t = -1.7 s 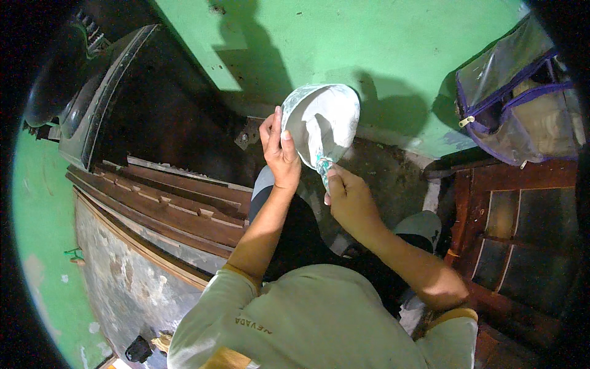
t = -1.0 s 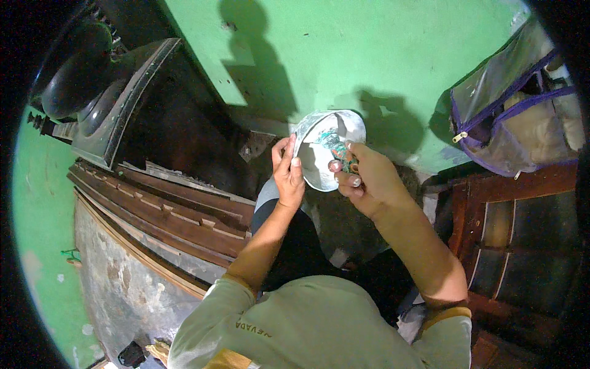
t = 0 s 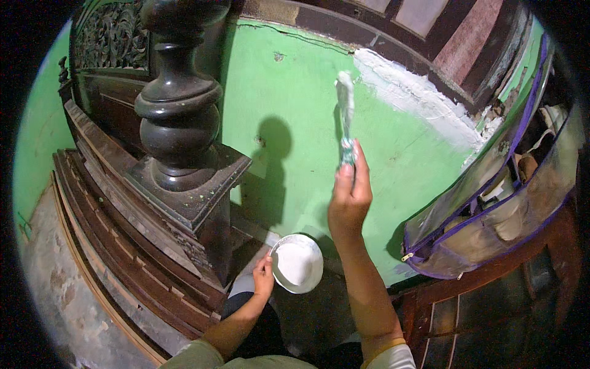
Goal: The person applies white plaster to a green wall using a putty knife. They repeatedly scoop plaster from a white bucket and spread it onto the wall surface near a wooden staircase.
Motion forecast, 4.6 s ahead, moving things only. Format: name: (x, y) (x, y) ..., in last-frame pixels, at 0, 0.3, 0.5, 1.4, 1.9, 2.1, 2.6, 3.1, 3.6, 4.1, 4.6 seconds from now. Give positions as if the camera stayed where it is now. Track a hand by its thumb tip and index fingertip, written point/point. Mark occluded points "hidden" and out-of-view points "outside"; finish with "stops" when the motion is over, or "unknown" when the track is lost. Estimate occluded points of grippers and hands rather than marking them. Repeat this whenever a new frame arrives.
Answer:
putty knife with teal handle: (347, 125) (324, 96) (330, 88) (320, 100) (327, 88) (316, 94) (301, 87) (306, 70) (322, 45) (320, 28) (309, 25)
left hand: (269, 259)/(269, 254) (272, 259)/(272, 252) (273, 259)/(273, 252) (277, 260)/(276, 253) stops
right hand: (342, 168)/(355, 146) (317, 138)/(340, 112) (314, 126)/(342, 104) (306, 131)/(332, 112) (308, 121)/(336, 101) (302, 128)/(327, 107) (289, 121)/(313, 99) (311, 112)/(319, 82) (371, 41)/(341, 28) (356, 9)/(334, 7) (347, 7)/(330, 5)

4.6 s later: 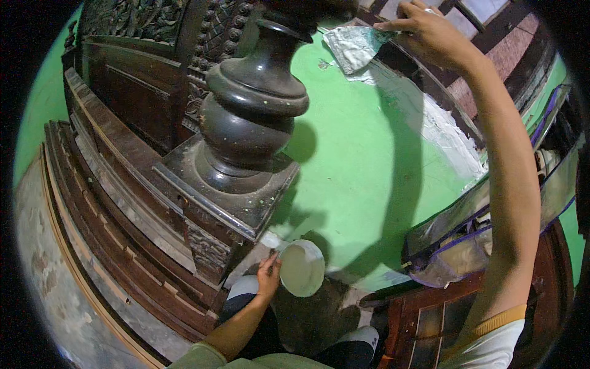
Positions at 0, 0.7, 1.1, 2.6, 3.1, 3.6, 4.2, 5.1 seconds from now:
putty knife with teal handle: (363, 43) (409, 63) (413, 55) (342, 41) (363, 39) (375, 39) (346, 60) (379, 99)
right hand: (404, 38)/(386, 29) (445, 59)/(420, 45) (446, 55)/(426, 41) (369, 37)/(380, 51) (389, 27)/(408, 41) (401, 29)/(419, 44) (372, 62)/(385, 66) (400, 118)/(402, 120)

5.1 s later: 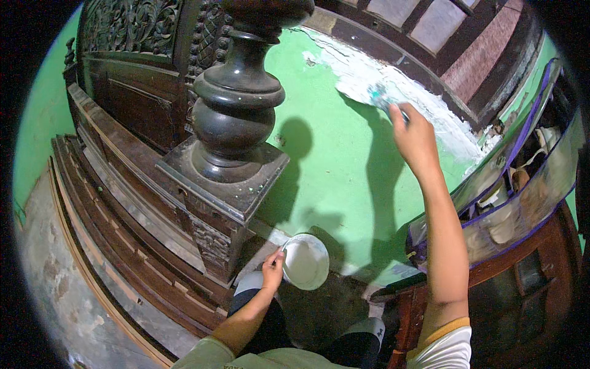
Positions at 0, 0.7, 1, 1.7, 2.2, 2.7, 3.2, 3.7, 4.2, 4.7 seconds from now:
putty knife with teal handle: (370, 89) (362, 102) (354, 82) (388, 105) (332, 84) (350, 98) (336, 67) (278, 27) (330, 18) (335, 19)
right hand: (392, 106)/(395, 109) (384, 124)/(384, 125) (375, 106)/(376, 107) (405, 133)/(403, 135) (354, 109)/(354, 110) (364, 119)/(366, 121) (362, 77)/(371, 79) (332, 1)/(343, 4) outside outside

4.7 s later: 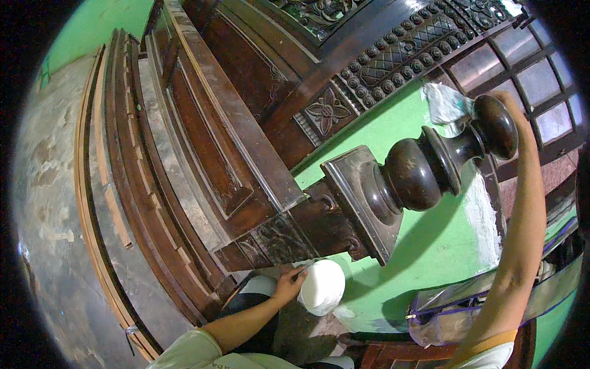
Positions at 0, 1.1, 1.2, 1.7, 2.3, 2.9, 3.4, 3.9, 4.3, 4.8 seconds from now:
small white plaster bucket: (322, 287) (318, 288) (320, 290) (318, 290) (315, 291) (314, 291) (317, 291) (318, 290) (315, 288) (310, 289)
putty knife with teal handle: (455, 106) (441, 125) (438, 121) (425, 105) (437, 144) (433, 146) (434, 116) (433, 91) (441, 101) (453, 117)
left hand: (305, 274)/(305, 268) (303, 274)/(300, 268) (306, 276)/(304, 270) (301, 275)/(302, 269) (298, 276)/(299, 269) (299, 276)/(298, 270) (300, 275)/(301, 269) (300, 275)/(300, 270) (296, 273)/(294, 270) (288, 273)/(290, 270)
right hand: (484, 105)/(481, 103) (470, 152)/(473, 150) (470, 148)/(473, 146) (447, 143)/(450, 147) (444, 168)/(442, 170) (443, 164)/(441, 168) (475, 108)/(476, 109) (485, 97)/(490, 102) (528, 119)/(525, 119) (487, 130)/(482, 112)

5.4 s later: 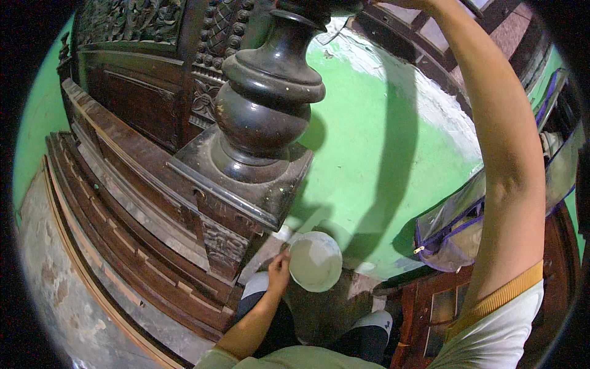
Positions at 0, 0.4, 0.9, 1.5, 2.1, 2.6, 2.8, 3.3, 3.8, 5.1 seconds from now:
putty knife with teal handle: (336, 25) (343, 23) (364, 24) (365, 81) (345, 78) (359, 82) (349, 71) (359, 80) (351, 84) (328, 76)
right hand: outside outside (415, 30)/(403, 13) (383, 116)/(383, 92) (359, 113)/(360, 90) (375, 117)/(377, 97) (374, 112)/(375, 89) (377, 118)/(381, 98) (370, 116)/(372, 97) (316, 118)/(334, 104)

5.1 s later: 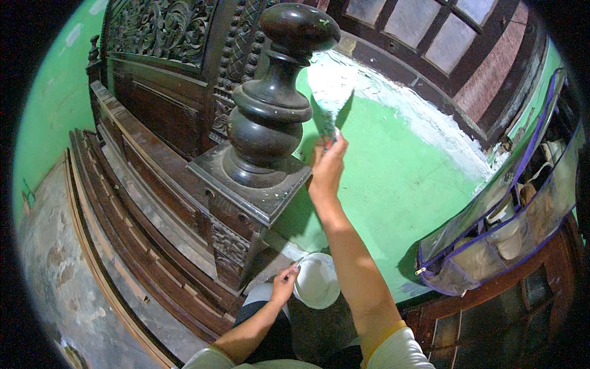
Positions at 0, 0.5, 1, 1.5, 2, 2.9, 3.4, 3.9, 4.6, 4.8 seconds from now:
putty knife with teal handle: (331, 101) (329, 102) (342, 65) (354, 53) (347, 56) (333, 55) (344, 50) (368, 52) (364, 64) (392, 55)
right hand: (320, 140)/(337, 128) (317, 138)/(320, 138) (371, 52)/(373, 46) (372, 25)/(375, 20) (370, 26)/(375, 22) (350, 19)/(352, 14) (357, 19)/(364, 15) (387, 26)/(388, 24) (385, 40)/(390, 38) (410, 34)/(413, 32)

